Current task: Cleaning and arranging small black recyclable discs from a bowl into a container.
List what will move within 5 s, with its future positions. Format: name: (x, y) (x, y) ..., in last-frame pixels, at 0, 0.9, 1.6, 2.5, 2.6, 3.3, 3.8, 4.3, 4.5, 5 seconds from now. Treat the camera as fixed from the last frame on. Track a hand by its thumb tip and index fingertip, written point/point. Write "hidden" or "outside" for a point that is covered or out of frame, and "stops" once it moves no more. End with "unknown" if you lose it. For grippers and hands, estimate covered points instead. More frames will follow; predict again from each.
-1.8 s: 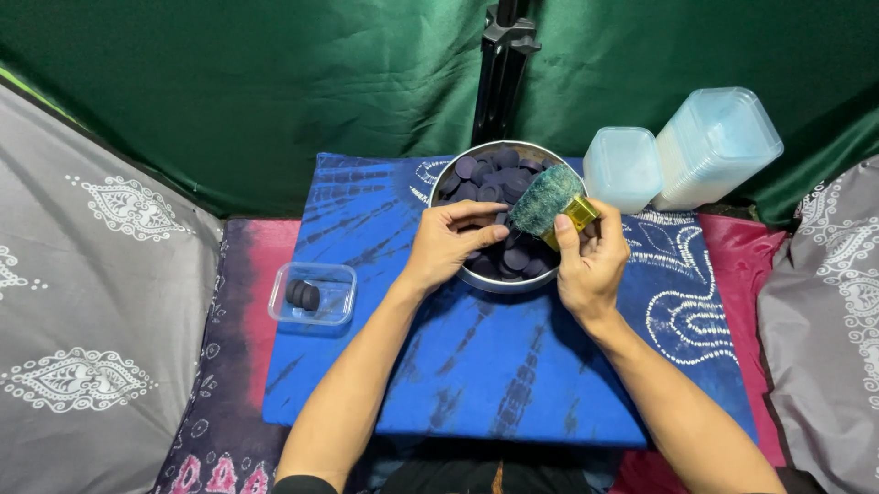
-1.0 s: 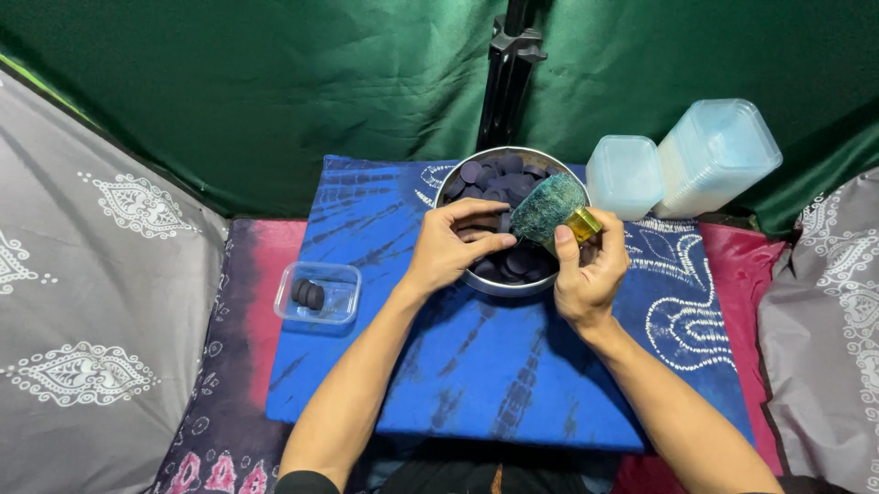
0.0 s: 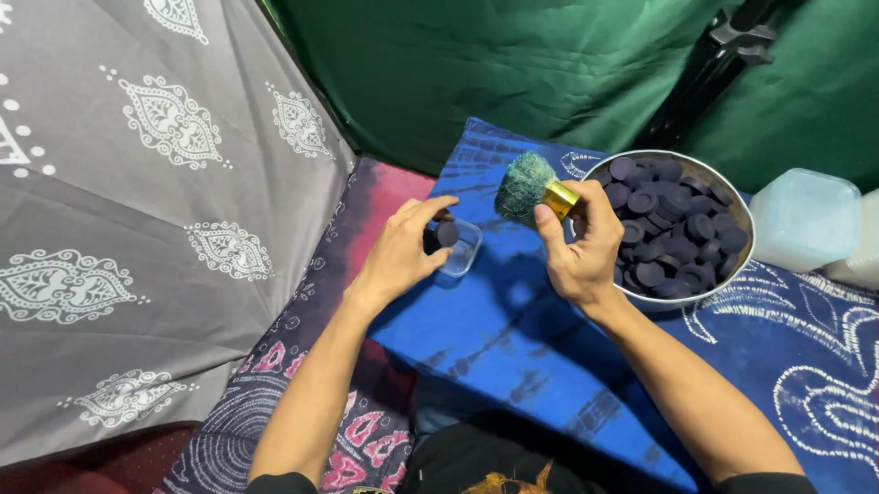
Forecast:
teal brush with gold handle: (536, 191) (525, 198) (525, 197) (522, 197) (522, 197) (523, 194) (674, 167) (764, 212) (750, 217) (717, 226)
small clear plastic container: (456, 247) (456, 247) (452, 260) (452, 260) (452, 260) (450, 262) (430, 256) stops
small black disc: (446, 233) (445, 256) hidden (435, 256) (434, 256) hidden hidden (454, 264) stops
small black disc: hidden hidden hidden hidden hidden hidden hidden (636, 227) (637, 231) (659, 228)
left hand: (446, 254)/(455, 199) (423, 250)/(454, 223) (448, 285)/(447, 258) (437, 273)/(458, 256) (435, 273)/(452, 257) (444, 261)/(450, 251) (575, 219)/(580, 190) (644, 251)/(645, 214) (635, 254)/(643, 218) (662, 255)/(669, 191)
right hand: (542, 202)/(555, 191) (532, 204)/(543, 191) (532, 203)/(543, 191) (530, 205)/(540, 193) (529, 203)/(540, 192) (530, 200)/(541, 189) (685, 178)/(703, 169) (774, 225)/(794, 221) (751, 229)/(774, 225) (723, 233)/(741, 227)

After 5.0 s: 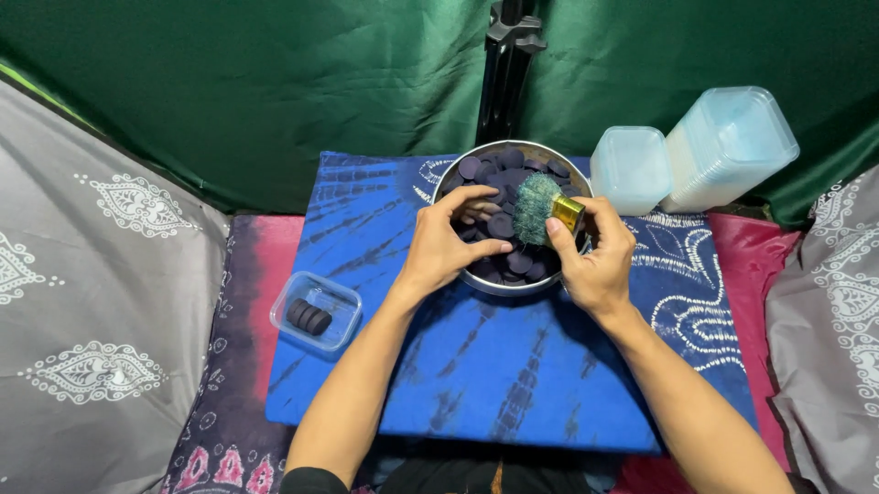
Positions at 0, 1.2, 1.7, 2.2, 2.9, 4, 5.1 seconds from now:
teal brush with gold handle: (548, 210) (535, 213) (536, 214) (518, 221) (525, 222) (525, 223) (521, 229)
small black disc: (500, 226) (497, 208) (500, 211) (484, 203) stops
left hand: (511, 251)/(497, 190) (504, 222)/(496, 191) (502, 222)/(499, 196) (484, 201)/(487, 184) (493, 212)/(489, 190) stops
right hand: (553, 215)/(567, 205) (545, 218)/(555, 203) (544, 225)/(555, 208) (529, 231)/(537, 216) (537, 235)/(546, 218) (535, 236)/(545, 220) (527, 239)/(539, 223)

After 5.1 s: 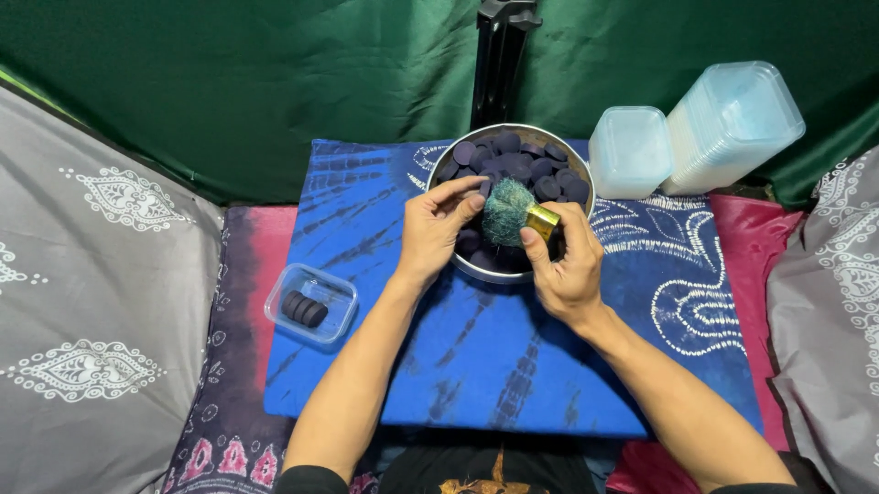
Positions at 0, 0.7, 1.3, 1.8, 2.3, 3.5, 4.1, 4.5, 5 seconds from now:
teal brush with gold handle: (519, 215) (541, 201) (518, 217) (544, 205) (541, 206) (528, 213) (539, 213) (536, 223) (541, 217)
small black disc: (486, 188) (502, 203) (487, 190) (504, 203) (493, 203) (494, 208) (499, 217) stops
left hand: (485, 195)/(482, 174) (501, 212)/(498, 189) (486, 192)/(487, 176) (502, 215)/(503, 190) (503, 217)/(478, 156) (504, 230)/(490, 186) (504, 237)/(495, 197) (509, 243)/(502, 203) (499, 238)/(494, 199)
right hand: (525, 226)/(538, 209) (548, 212)/(561, 198) (525, 225)/(537, 211) (549, 210)/(562, 198) (546, 213)/(560, 199) (539, 219)/(547, 204) (551, 210)/(558, 199) (550, 222)/(554, 210) (554, 211)/(561, 199)

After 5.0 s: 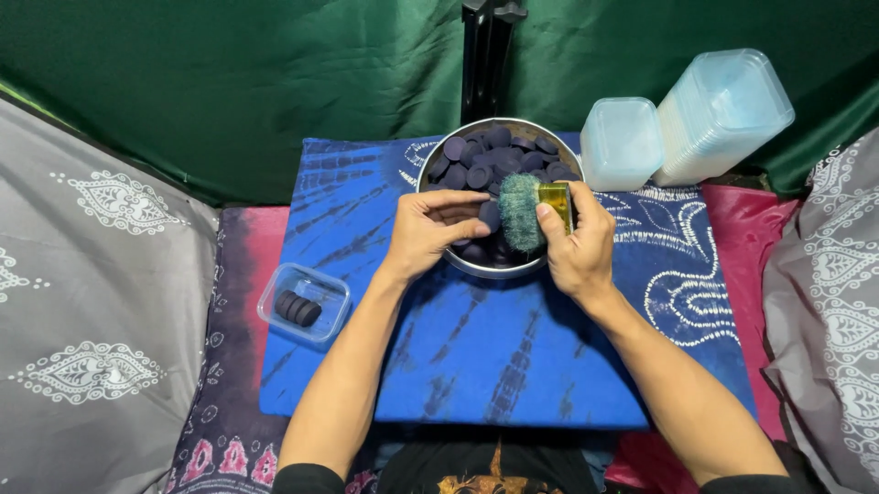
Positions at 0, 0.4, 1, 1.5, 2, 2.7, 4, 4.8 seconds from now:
teal brush with gold handle: (532, 210) (533, 207) (521, 219) (535, 210) (521, 222) (521, 223) (409, 247) (342, 268)
small black disc: (490, 215) (498, 224) (483, 205) (502, 227) (482, 205) (487, 205) (367, 257) (299, 322)
left hand: (490, 232)/(485, 193) (498, 242)/(494, 204) (485, 221)/(477, 188) (503, 243)/(499, 209) (482, 219)/(477, 188) (494, 225)/(486, 189) (380, 274)/(366, 237) (305, 340)/(311, 311)
right hand: (544, 203)/(552, 191) (547, 205)/(551, 195) (538, 216)/(539, 204) (550, 207)/(553, 197) (537, 219)/(538, 208) (534, 222)/(539, 214) (425, 237)/(433, 225) (358, 255)/(366, 245)

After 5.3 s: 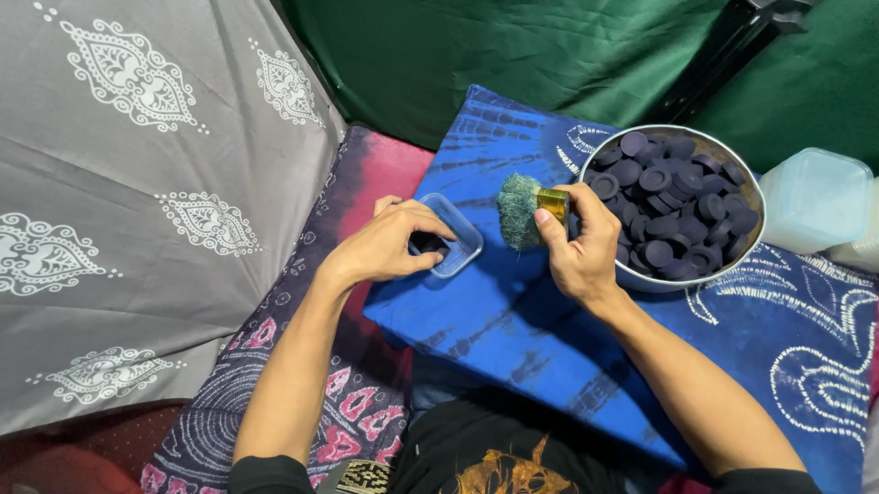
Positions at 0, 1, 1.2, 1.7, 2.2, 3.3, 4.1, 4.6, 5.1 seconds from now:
teal brush with gold handle: (532, 211) (833, 286) (813, 297) outside stops
small black disc: hidden hidden hidden hidden hidden (615, 149) (605, 150) (724, 224) (804, 281)
small black disc: hidden hidden hidden hidden (736, 235) (754, 212) (721, 213) (778, 238) (826, 280)
left hand: (440, 261)/(452, 239) (696, 245)/(699, 219) (689, 241)/(688, 220) (671, 252)/(686, 219) (672, 239)/(683, 215) (615, 155)/(604, 132) (615, 165)/(589, 115) (727, 242)/(745, 183) (792, 298)/(840, 248)
right hand: (543, 204)/(547, 199) (855, 289)/(862, 280) (829, 291)/(843, 290) (725, 251)/(762, 216) (711, 246)/(737, 223) (766, 221)/(775, 207) (718, 217)/(735, 190) (773, 244)/(801, 229) (818, 278)/(846, 270)

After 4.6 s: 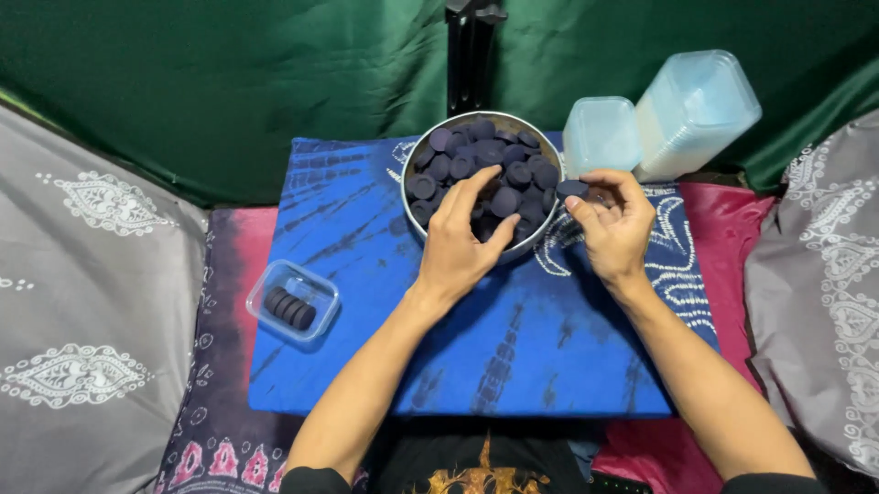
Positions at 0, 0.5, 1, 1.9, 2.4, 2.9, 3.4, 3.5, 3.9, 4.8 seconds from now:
small black disc: (504, 202) (596, 221) (610, 196) hidden hidden hidden (580, 201) (580, 201) hidden hidden
small black disc: (571, 189) (624, 208) (628, 210) (604, 207) (592, 206) stops
small black disc: hidden hidden hidden hidden (512, 211) (531, 178) (616, 177) (620, 180) (618, 195) (618, 188)
small black disc: hidden hidden hidden hidden hidden (478, 222) (554, 205) (564, 203) (568, 203) (578, 202)
left hand: (516, 215)/(498, 163) (597, 237)/(604, 185) (594, 214)/(597, 164) (508, 216)/(511, 186) (479, 231)/(472, 211) (493, 234)/(490, 218) (574, 219)/(571, 203) (579, 221)/(582, 191) (592, 214)/(616, 134) (601, 219)/(611, 179)
right hand: (569, 196)/(584, 176) (619, 209)/(636, 194) (604, 206)/(621, 195) (531, 204)/(537, 189) (501, 218)/(503, 204) (544, 186)/(545, 173) (619, 187)/(634, 175) (615, 194)/(637, 179) (608, 210)/(626, 186) (611, 204)/(627, 171)

